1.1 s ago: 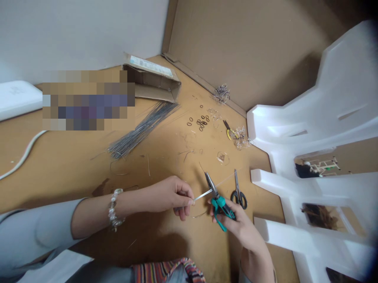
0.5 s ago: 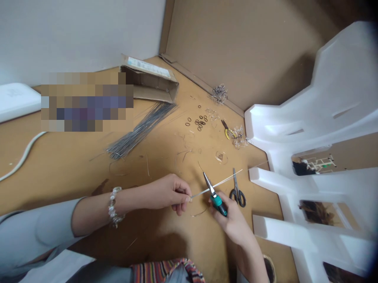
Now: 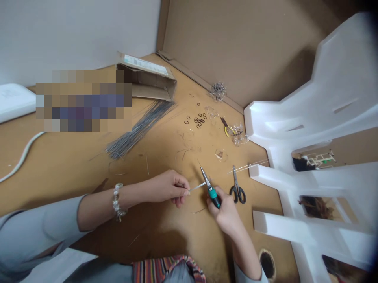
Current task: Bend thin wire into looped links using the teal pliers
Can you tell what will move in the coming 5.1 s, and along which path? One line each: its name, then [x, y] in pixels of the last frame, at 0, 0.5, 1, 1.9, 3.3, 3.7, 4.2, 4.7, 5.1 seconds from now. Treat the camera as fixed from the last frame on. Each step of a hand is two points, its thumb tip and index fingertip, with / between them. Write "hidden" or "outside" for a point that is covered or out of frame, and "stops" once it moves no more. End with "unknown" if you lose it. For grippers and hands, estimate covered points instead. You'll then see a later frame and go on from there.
teal-handled needle-nose pliers: [212, 193] [211, 194] [206, 205] [200, 202] [204, 226] stops
small bunch of thin silver wires: [195, 189] [192, 189] [195, 170] [196, 167] [201, 197] [207, 194] [201, 168] [205, 169] [210, 193]
left hand: [192, 194]/[185, 200] [190, 195]/[183, 200] [193, 178]/[189, 179] [192, 177]/[191, 180] [199, 204]/[195, 209] [200, 201]/[199, 205] [196, 172]/[193, 175] [198, 178]/[194, 182] [202, 212]/[193, 215]
right hand: [209, 200]/[211, 201] [210, 201]/[211, 202] [208, 214]/[206, 213] [199, 208]/[200, 193] [207, 195]/[205, 198] [208, 194]/[205, 202] [200, 171]/[196, 172] [204, 171]/[200, 175] [210, 191]/[205, 188]

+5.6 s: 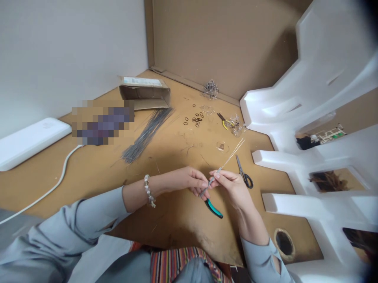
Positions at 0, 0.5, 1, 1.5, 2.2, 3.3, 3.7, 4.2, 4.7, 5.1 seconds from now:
teal-handled needle-nose pliers: [209, 201] [209, 201] [203, 193] [223, 180] [216, 177] [217, 179] stops
small bunch of thin silver wires: [213, 179] [210, 175] [203, 173] [197, 161] [199, 178] [199, 182] stops
left hand: [210, 186]/[211, 195] [210, 183]/[207, 190] [201, 180]/[198, 188] [194, 170]/[194, 175] [199, 184]/[196, 192] [199, 186]/[197, 192] [199, 188]/[195, 194] stops
right hand: [215, 175]/[210, 173] [217, 182]/[214, 172] [212, 205]/[208, 179] [227, 196]/[221, 181] [221, 195]/[212, 179] [220, 195]/[214, 186] [214, 191]/[214, 188] [213, 192]/[210, 187] [214, 192]/[211, 188] [213, 185]/[218, 190]

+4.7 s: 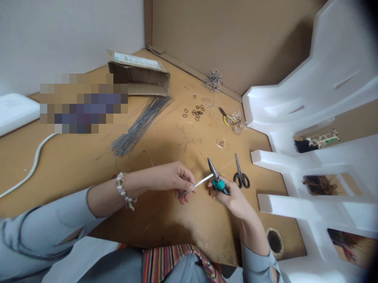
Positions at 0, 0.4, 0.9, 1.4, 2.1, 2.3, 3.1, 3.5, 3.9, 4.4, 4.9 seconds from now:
teal-handled needle-nose pliers: [218, 183] [218, 182] [226, 176] [208, 194] [207, 190] [214, 181] [231, 176] stops
small bunch of thin silver wires: [198, 184] [199, 183] [199, 182] [202, 173] [201, 165] [199, 160] [207, 183] [211, 184] [200, 184] [207, 190] [207, 188]
left hand: [197, 190]/[194, 196] [197, 190]/[192, 195] [200, 189]/[193, 195] [202, 178]/[201, 183] [202, 170]/[203, 173] [200, 166]/[202, 168] [207, 190]/[203, 194] [209, 190]/[203, 200] [202, 186]/[195, 191] [208, 194]/[207, 202] [208, 196]/[207, 201]
right hand: [212, 192]/[210, 188] [211, 185]/[216, 190] [221, 177]/[223, 181] [209, 197]/[210, 196] [208, 194]/[207, 182] [213, 185]/[214, 171] [209, 182]/[204, 185] [213, 181]/[208, 191] [204, 185]/[197, 188] [212, 185]/[209, 194] [208, 187]/[205, 195]

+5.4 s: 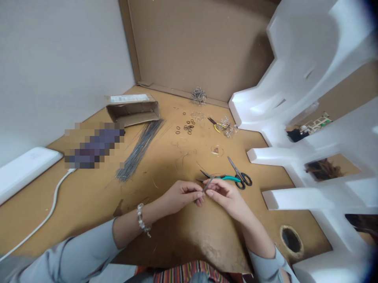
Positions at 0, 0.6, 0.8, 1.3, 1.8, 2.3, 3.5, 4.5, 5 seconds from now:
teal-handled needle-nose pliers: [223, 178] [217, 183] [227, 177] [225, 178] [220, 187] [221, 189] [216, 188] stops
small bunch of thin silver wires: [204, 190] [199, 181] [198, 180] [199, 187] [200, 193] [198, 195] [196, 190] stops
left hand: [205, 194]/[203, 201] [198, 186]/[199, 190] [197, 186]/[197, 192] [198, 192]/[198, 198] [199, 197]/[200, 203] [198, 199]/[199, 204] [196, 194]/[192, 200] stops
right hand: [209, 191]/[204, 185] [221, 191]/[221, 177] [227, 185]/[225, 174] [225, 193]/[217, 182] [224, 202]/[212, 191] [223, 202]/[217, 197] [216, 202]/[207, 192] [217, 201]/[209, 192] [218, 199]/[212, 194]

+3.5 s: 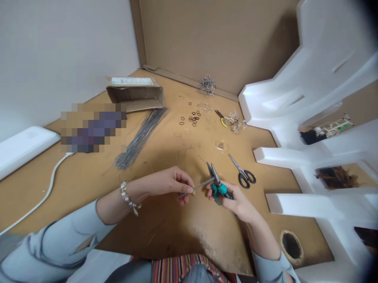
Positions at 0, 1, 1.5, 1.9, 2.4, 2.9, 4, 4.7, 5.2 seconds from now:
right hand: [218, 201]/[209, 190] [219, 200]/[211, 191] [220, 198]/[215, 192] [222, 199]/[213, 188] [222, 199]/[214, 191] [219, 201]/[213, 195] [217, 196]/[212, 191] [220, 194]/[215, 191] [214, 186]/[218, 190]

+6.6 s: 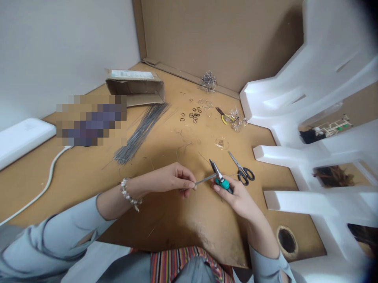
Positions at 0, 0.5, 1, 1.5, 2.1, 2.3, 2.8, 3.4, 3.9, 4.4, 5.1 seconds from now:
teal-handled needle-nose pliers: [222, 182] [222, 187] [223, 186] [222, 192] [222, 188] [222, 187] [222, 185] [229, 180] [224, 181] stops
right hand: [215, 187]/[212, 183] [215, 191]/[215, 193] [215, 191]/[212, 188] [216, 199]/[212, 199] [214, 193]/[215, 194] [214, 190]/[216, 193] [212, 185]/[218, 192] [222, 178]/[219, 176] [216, 183]/[214, 182] [216, 183]/[215, 183] [217, 181]/[222, 185]

